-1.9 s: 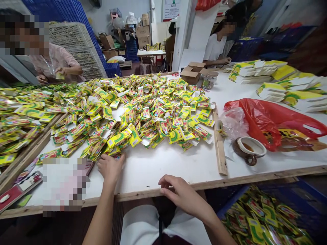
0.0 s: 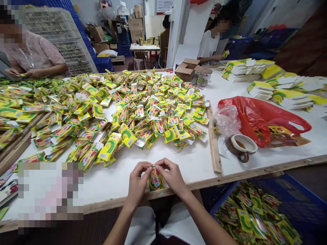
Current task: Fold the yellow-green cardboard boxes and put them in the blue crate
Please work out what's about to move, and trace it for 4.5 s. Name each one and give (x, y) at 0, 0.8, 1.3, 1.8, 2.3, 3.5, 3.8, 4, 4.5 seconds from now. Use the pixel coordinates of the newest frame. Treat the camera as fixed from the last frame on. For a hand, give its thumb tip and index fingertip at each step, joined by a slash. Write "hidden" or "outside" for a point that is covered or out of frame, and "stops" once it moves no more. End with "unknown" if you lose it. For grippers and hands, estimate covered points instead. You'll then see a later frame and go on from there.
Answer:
yellow-green cardboard box: (109, 147) (124, 155) (153, 178) (153, 178) (153, 177) hidden hidden hidden hidden
yellow-green cardboard box: hidden hidden (144, 136) (144, 136) (144, 136) (146, 144) (153, 172) (155, 176) (157, 176)
left hand: (152, 167)/(153, 167) (119, 159)/(110, 148) (148, 174)/(148, 167) (150, 166)/(151, 166) (150, 165)/(150, 164) (136, 150)/(137, 147) (145, 166)/(146, 166) (145, 167)/(145, 163) (151, 166)/(150, 160)
right hand: (156, 165)/(154, 166) (177, 172)/(173, 171) (159, 170)/(156, 165) (155, 166)/(153, 166) (154, 164)/(153, 164) (191, 173)/(187, 175) (159, 167)/(160, 158) (159, 168)/(160, 161) (159, 163)/(157, 158)

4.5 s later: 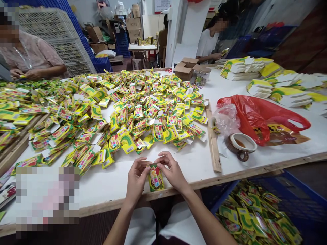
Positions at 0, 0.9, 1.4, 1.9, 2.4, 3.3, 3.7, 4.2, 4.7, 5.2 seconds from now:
yellow-green cardboard box: (127, 142) (127, 142) (125, 142) (126, 149) (155, 169) (159, 178) (158, 178) (158, 179) (167, 179) hidden
left hand: (150, 166)/(149, 160) (151, 168)/(154, 167) (130, 146)/(124, 140) (130, 154)/(126, 149) (155, 170)/(155, 166) (156, 172)/(152, 164) (156, 169)/(154, 163) (156, 165)/(155, 165) (150, 165)/(147, 160) (143, 144)/(129, 138)
right hand: (158, 163)/(156, 158) (158, 166)/(156, 168) (214, 188)/(212, 189) (160, 176)/(157, 175) (158, 173)/(157, 168) (161, 170)/(160, 162) (162, 163)/(160, 159) (158, 163)/(157, 165) (171, 166)/(170, 168) (191, 174)/(189, 173)

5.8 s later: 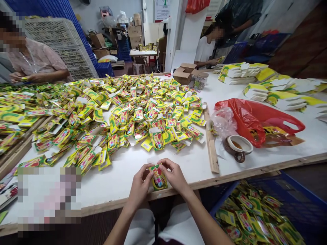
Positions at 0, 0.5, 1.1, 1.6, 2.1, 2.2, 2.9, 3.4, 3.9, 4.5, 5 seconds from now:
yellow-green cardboard box: (147, 144) (147, 144) (147, 144) (148, 145) (152, 167) (154, 169) (153, 179) (153, 179) hidden hidden hidden
yellow-green cardboard box: hidden hidden hidden hidden (161, 148) (161, 148) (161, 148) (161, 148) (162, 151) (158, 162) (157, 177)
left hand: (154, 172)/(156, 167) (157, 170)/(159, 168) (157, 171)/(160, 168) (152, 151)/(146, 144) (147, 169)/(140, 159) (149, 169)/(144, 158) (151, 169)/(152, 168) (149, 171)/(151, 169) (153, 153)/(153, 154) (145, 156)/(146, 155) (152, 169)/(151, 163)
right hand: (160, 165)/(157, 165) (161, 167)/(159, 168) (160, 168)/(158, 169) (204, 180)/(202, 182) (155, 167)/(158, 155) (157, 169)/(159, 156) (154, 167)/(151, 168) (153, 169)/(150, 169) (238, 181)/(235, 181) (161, 159)/(161, 151) (159, 167)/(155, 168)

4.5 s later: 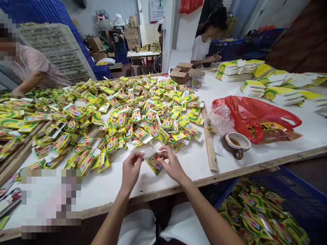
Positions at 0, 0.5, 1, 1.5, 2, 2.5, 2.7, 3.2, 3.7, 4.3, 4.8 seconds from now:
yellow-green cardboard box: (154, 162) (153, 177) (150, 179) (150, 179) (228, 190) hidden hidden hidden hidden hidden hidden
yellow-green cardboard box: (136, 142) (136, 142) (136, 142) (136, 142) (136, 142) (146, 177) (152, 178) (155, 176) (154, 179) (154, 178) (213, 189)
left hand: (142, 157)/(143, 156) (149, 170)/(149, 164) (148, 171)/(149, 170) (147, 170)/(149, 169) (142, 154)/(136, 147) (143, 171)/(142, 170) (147, 172)/(145, 168) (149, 170)/(147, 166) (152, 172)/(151, 170) (151, 168)/(152, 167) (140, 158)/(147, 148)
right hand: (159, 159)/(159, 151) (157, 167)/(153, 169) (152, 169)/(149, 169) (152, 168)/(150, 170) (224, 175)/(222, 172) (159, 171)/(157, 166) (156, 170)/(155, 165) (159, 166)/(154, 167) (156, 169)/(153, 168) (156, 165)/(154, 167) (207, 173)/(206, 173)

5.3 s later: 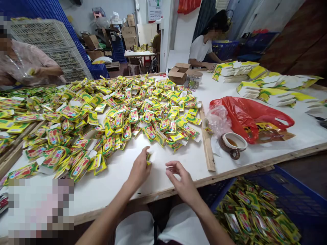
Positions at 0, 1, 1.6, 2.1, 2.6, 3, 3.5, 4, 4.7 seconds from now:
yellow-green cardboard box: (148, 159) (153, 178) (152, 178) (154, 179) hidden hidden hidden hidden hidden
yellow-green cardboard box: hidden (160, 137) (160, 137) (160, 137) (160, 137) (159, 141) (155, 178) stops
left hand: (148, 162)/(151, 146) (152, 173)/(153, 172) (152, 170)/(152, 167) (152, 174)/(154, 171) (155, 175)/(157, 173) (151, 174)/(153, 172) (153, 176)/(150, 166) (152, 172)/(153, 165) (151, 171)/(153, 168)
right hand: (167, 171)/(167, 166) (156, 167)/(153, 171) (156, 168)/(153, 167) (157, 170)/(155, 171) (219, 170)/(217, 170) (161, 148)/(156, 142) (161, 172)/(157, 166) (160, 162)/(159, 159) (160, 167)/(158, 169)

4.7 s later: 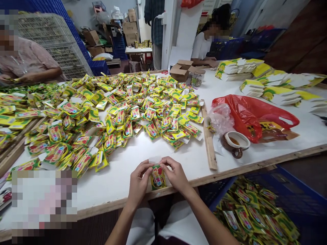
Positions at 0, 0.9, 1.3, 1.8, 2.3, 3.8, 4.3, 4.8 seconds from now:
yellow-green cardboard box: (157, 176) (158, 178) (228, 188) hidden hidden hidden hidden hidden
yellow-green cardboard box: (151, 129) (151, 129) (151, 129) (156, 155) (157, 174) (156, 176) hidden hidden
yellow-green cardboard box: hidden hidden hidden (97, 159) (97, 159) (97, 159) (98, 157) (147, 176)
left hand: (153, 169)/(155, 166) (154, 170)/(156, 167) (150, 152)/(145, 144) (154, 158)/(146, 145) (154, 175)/(150, 162) (154, 168)/(156, 166) (105, 157)/(95, 152) (141, 165)/(142, 168)
right hand: (162, 165)/(159, 167) (159, 166)/(156, 167) (223, 170)/(221, 167) (172, 162)/(171, 155) (162, 166)/(164, 161) (156, 165)/(154, 167) (228, 173)/(226, 170) (157, 174)/(155, 167)

